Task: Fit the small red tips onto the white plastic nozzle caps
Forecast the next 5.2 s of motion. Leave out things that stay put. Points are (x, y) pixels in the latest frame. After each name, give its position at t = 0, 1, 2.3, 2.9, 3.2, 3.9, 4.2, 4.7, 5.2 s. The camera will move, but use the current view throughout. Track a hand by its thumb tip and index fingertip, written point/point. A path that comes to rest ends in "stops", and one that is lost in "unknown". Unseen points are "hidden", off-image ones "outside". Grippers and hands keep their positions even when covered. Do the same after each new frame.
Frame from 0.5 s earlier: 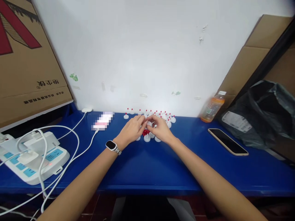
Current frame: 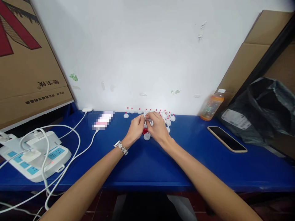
white nozzle cap: (145, 122) (144, 130) hidden hidden hidden hidden hidden hidden hidden
white nozzle cap: (139, 112) (139, 112) (142, 106) (148, 123) (155, 117) (138, 112) (138, 116) hidden hidden
white nozzle cap: (132, 111) (132, 111) (132, 111) (132, 111) (132, 111) (132, 111) (132, 111) (130, 111) (139, 119)
left hand: (145, 115)/(145, 123) (139, 122)/(138, 125) (133, 118)/(134, 124) (146, 121)/(145, 125) (141, 117)/(139, 123) (133, 124)/(131, 129) (134, 124)/(131, 129) (134, 123)/(132, 128) (138, 119)/(138, 120)
right hand: (149, 120)/(145, 121) (146, 128)/(145, 129) (141, 104)/(140, 103) (147, 124)/(146, 122) (154, 118)/(154, 116) (140, 110)/(139, 111) (138, 113)/(138, 114) (132, 109)/(134, 108) (143, 120)/(142, 118)

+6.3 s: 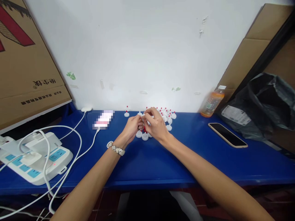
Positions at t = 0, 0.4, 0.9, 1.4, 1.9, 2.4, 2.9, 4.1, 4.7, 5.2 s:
white nozzle cap: (143, 120) (149, 122) (154, 116) (136, 113) hidden hidden hidden hidden hidden hidden
white nozzle cap: (127, 114) (127, 114) (127, 114) (127, 114) (127, 114) (129, 116) (135, 109) (155, 116) (131, 122) hidden
left hand: (144, 116)/(139, 121) (147, 120)/(145, 125) (143, 118)/(141, 123) (133, 123)/(129, 130) (132, 125)/(130, 130) (132, 125)/(129, 130) (131, 120)/(130, 125) (148, 125)/(147, 126) (123, 124)/(123, 126) (126, 125)/(126, 126)
right hand: (146, 119)/(141, 121) (147, 123)/(147, 121) (154, 117)/(154, 114) (138, 111)/(137, 111) (128, 112)/(130, 112) (128, 110)/(130, 111) (134, 108)/(134, 108) (155, 115)/(154, 114) (129, 119)/(131, 120) (126, 108)/(128, 106)

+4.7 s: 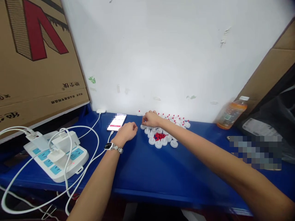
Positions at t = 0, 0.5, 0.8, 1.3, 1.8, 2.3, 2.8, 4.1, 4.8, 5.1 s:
white nozzle cap: (139, 114) (138, 113) (143, 109) (167, 125) (172, 119) (154, 116) hidden hidden hidden hidden
white nozzle cap: hidden hidden hidden hidden hidden hidden (158, 115) (175, 120) (157, 116) hidden
left hand: (136, 127)/(136, 129) (140, 129)/(139, 130) (141, 126)/(140, 130) (165, 124)/(163, 127) (164, 132)/(162, 133) (155, 125)/(154, 129) (156, 123)/(156, 128) (165, 129)/(161, 132) (162, 129)/(159, 134) (165, 129)/(163, 133)
right hand: (143, 123)/(144, 124) (139, 112)/(141, 110) (141, 108)/(142, 109) (164, 126)/(163, 124) (170, 119)/(169, 119) (155, 113)/(154, 114) (159, 113)/(162, 112) (174, 120)/(173, 118) (158, 112)/(158, 112) (168, 114)/(169, 115)

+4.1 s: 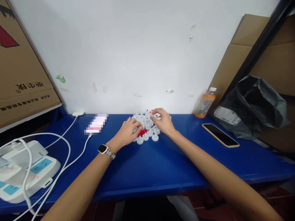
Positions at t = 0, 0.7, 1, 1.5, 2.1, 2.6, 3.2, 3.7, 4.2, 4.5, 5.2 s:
white nozzle cap: (154, 116) (140, 114) hidden hidden hidden hidden hidden hidden hidden hidden hidden
white nozzle cap: hidden hidden hidden (152, 113) (149, 123) (155, 116) (143, 114) hidden hidden hidden hidden
white nozzle cap: hidden hidden hidden hidden hidden hidden hidden (150, 114) (149, 118) (148, 124) (156, 115)
left hand: (143, 127)/(141, 130) (140, 127)/(140, 132) (144, 126)/(142, 131) (144, 121)/(144, 125) (146, 118)/(144, 125) (144, 128)/(143, 130) (144, 127)/(142, 131) (145, 126)/(143, 130) (145, 123)/(143, 123) (146, 124)/(144, 128) (143, 126)/(143, 129)
right hand: (153, 117)/(152, 115) (140, 110)/(140, 110) (149, 111)/(151, 112) (152, 111)/(152, 112) (150, 124)/(148, 121) (154, 114)/(153, 114) (143, 112)/(143, 113) (150, 112)/(152, 113) (149, 117)/(148, 116) (147, 127)/(145, 124) (155, 112)/(154, 112)

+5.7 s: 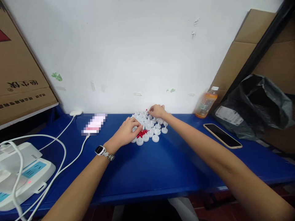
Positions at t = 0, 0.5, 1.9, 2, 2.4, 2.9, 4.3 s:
white nozzle cap: hidden (148, 107) (152, 112) (150, 111) (150, 111) hidden hidden
white nozzle cap: hidden hidden hidden hidden hidden (159, 122) (149, 123)
left hand: (143, 126)/(141, 133) (142, 124)/(141, 130) (143, 127)/(143, 130) (143, 128)/(142, 131) (144, 127)/(142, 132) (156, 120)/(153, 125) (147, 114)/(145, 125)
right hand: (149, 112)/(150, 113) (148, 105)/(148, 105) (154, 109)/(152, 110) (151, 109)/(150, 110) (151, 108)/(150, 109) (160, 121)/(161, 121) (149, 125)/(146, 122)

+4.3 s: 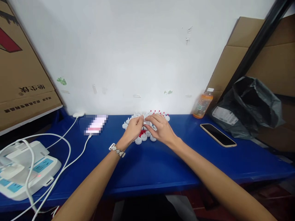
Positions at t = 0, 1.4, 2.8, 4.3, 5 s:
white nozzle cap: (146, 123) (148, 111) hidden hidden hidden
white nozzle cap: hidden hidden hidden (159, 133) (155, 121)
left hand: (144, 115)/(142, 125) (145, 130)/(144, 131) (142, 124)/(141, 129) (149, 127)/(148, 130) (152, 121)/(151, 119)
right hand: (146, 125)/(143, 122) (148, 108)/(147, 108) (152, 109)/(151, 110) (160, 134)/(160, 132) (156, 120)/(156, 120)

